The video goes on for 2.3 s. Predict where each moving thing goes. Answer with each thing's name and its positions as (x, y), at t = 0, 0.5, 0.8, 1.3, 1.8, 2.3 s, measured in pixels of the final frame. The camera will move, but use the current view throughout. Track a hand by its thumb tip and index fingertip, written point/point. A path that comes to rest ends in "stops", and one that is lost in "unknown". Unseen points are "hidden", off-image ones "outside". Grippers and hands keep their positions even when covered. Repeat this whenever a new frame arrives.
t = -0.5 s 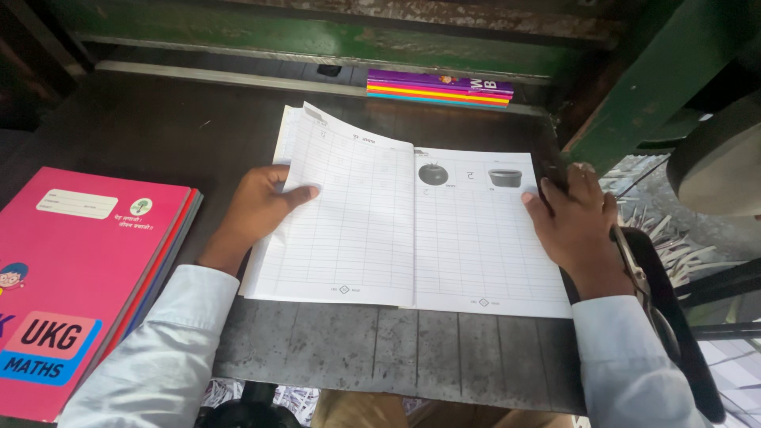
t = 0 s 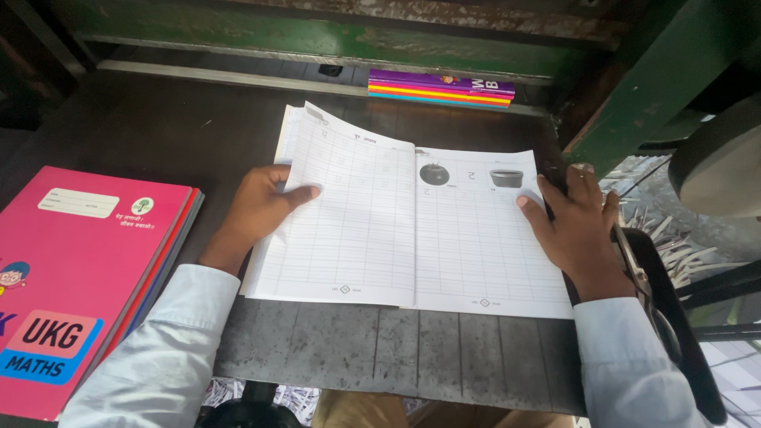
right hand: (524, 205)/(543, 186) (538, 198)/(537, 179) (541, 203)/(547, 168) (540, 200)/(563, 160) (539, 215)/(559, 168) (535, 209)/(523, 193)

